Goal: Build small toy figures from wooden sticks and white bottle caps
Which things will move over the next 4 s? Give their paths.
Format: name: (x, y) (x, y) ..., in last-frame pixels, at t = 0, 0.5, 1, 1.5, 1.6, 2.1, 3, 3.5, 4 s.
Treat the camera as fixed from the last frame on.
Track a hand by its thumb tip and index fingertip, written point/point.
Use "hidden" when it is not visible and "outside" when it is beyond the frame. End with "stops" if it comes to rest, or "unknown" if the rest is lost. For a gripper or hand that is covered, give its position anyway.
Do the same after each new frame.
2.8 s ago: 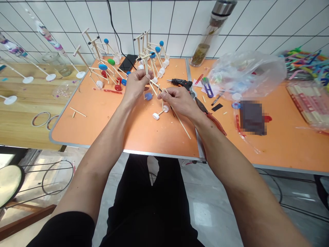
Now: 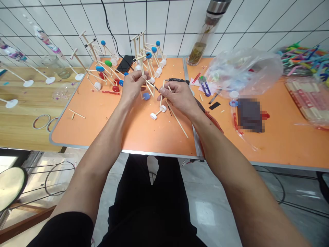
thin wooden stick: (162, 93) (164, 92) (160, 98) (158, 102) (154, 102) stops
short wooden stick: hidden hidden hidden hidden hidden (167, 86) (162, 96) (157, 98) (157, 97)
right hand: (154, 86)/(161, 95) (162, 90)/(164, 96) (157, 93)/(161, 97) (159, 95)/(158, 98) (159, 92)/(158, 96) (160, 83)/(158, 90) (156, 99)/(162, 101) (155, 103)/(159, 106) (156, 103)/(160, 106)

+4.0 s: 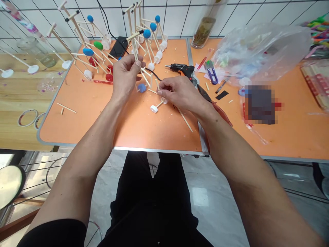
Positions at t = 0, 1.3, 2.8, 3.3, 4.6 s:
left hand: (144, 58)/(146, 53) (149, 58)/(148, 59) (146, 65)/(145, 68) (149, 63)/(147, 68) (147, 67)/(145, 69)

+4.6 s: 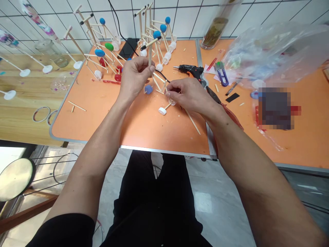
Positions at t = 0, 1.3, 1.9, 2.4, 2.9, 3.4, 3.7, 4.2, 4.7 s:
wooden stick frame with blue cap wheel: (151, 70) (141, 69) (144, 71) (145, 71) (146, 71) (146, 71) (146, 71) stops
stick axle with two white caps: (167, 106) (170, 101) stops
short wooden stick: (165, 87) (167, 94) (173, 76) (170, 79) (168, 81) (167, 82) stops
left hand: (156, 67)/(154, 70) (151, 62)/(143, 67) (148, 70)/(145, 68) (149, 71)/(146, 69) (150, 72)/(147, 70) (150, 71)/(147, 69) (151, 72)/(146, 70) (149, 73)/(147, 71) (149, 74)/(147, 72)
right hand: (163, 94)/(167, 98) (167, 99)/(171, 102) (171, 84)/(174, 88) (170, 86)/(171, 91) unknown

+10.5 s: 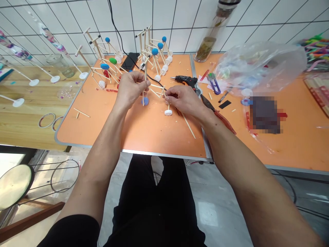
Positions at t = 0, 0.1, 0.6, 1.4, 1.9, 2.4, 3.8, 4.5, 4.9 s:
left hand: (150, 84)/(146, 82) (150, 84)/(146, 82) (150, 84)/(146, 83) (148, 89)/(145, 82) (147, 89)/(145, 83) (147, 89)/(145, 83) (148, 89)/(146, 82) (146, 88)/(143, 81) (145, 90)/(145, 84)

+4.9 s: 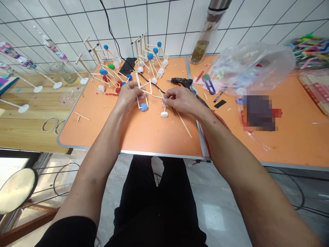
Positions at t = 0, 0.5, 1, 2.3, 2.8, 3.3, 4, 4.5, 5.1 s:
wooden stick frame with blue cap wheel: (142, 93) (142, 96) (141, 97) hidden (131, 101) (131, 101) (131, 101) hidden hidden
short wooden stick: (161, 94) (161, 96) (163, 93) (159, 86) (156, 85) (158, 82) (158, 80) stops
black hot glue gun: (182, 82) (182, 82) (182, 82) (182, 82) (182, 82) (180, 82) (185, 72) (188, 60) (192, 60)
left hand: (142, 92)/(142, 87) (141, 95)/(140, 88) (134, 94)/(137, 88) (161, 74)/(156, 81) (156, 76)/(152, 81) (161, 75)/(157, 79) (161, 74)/(157, 78) (158, 71)/(153, 76) (158, 72)/(153, 75)
right hand: (164, 102)/(166, 104) (164, 104)/(165, 106) (163, 101)/(167, 104) (166, 104)/(159, 101) (166, 108)/(160, 104) (185, 90)/(185, 84) (192, 81)/(193, 75) (185, 74)/(190, 75) (183, 73)/(190, 73)

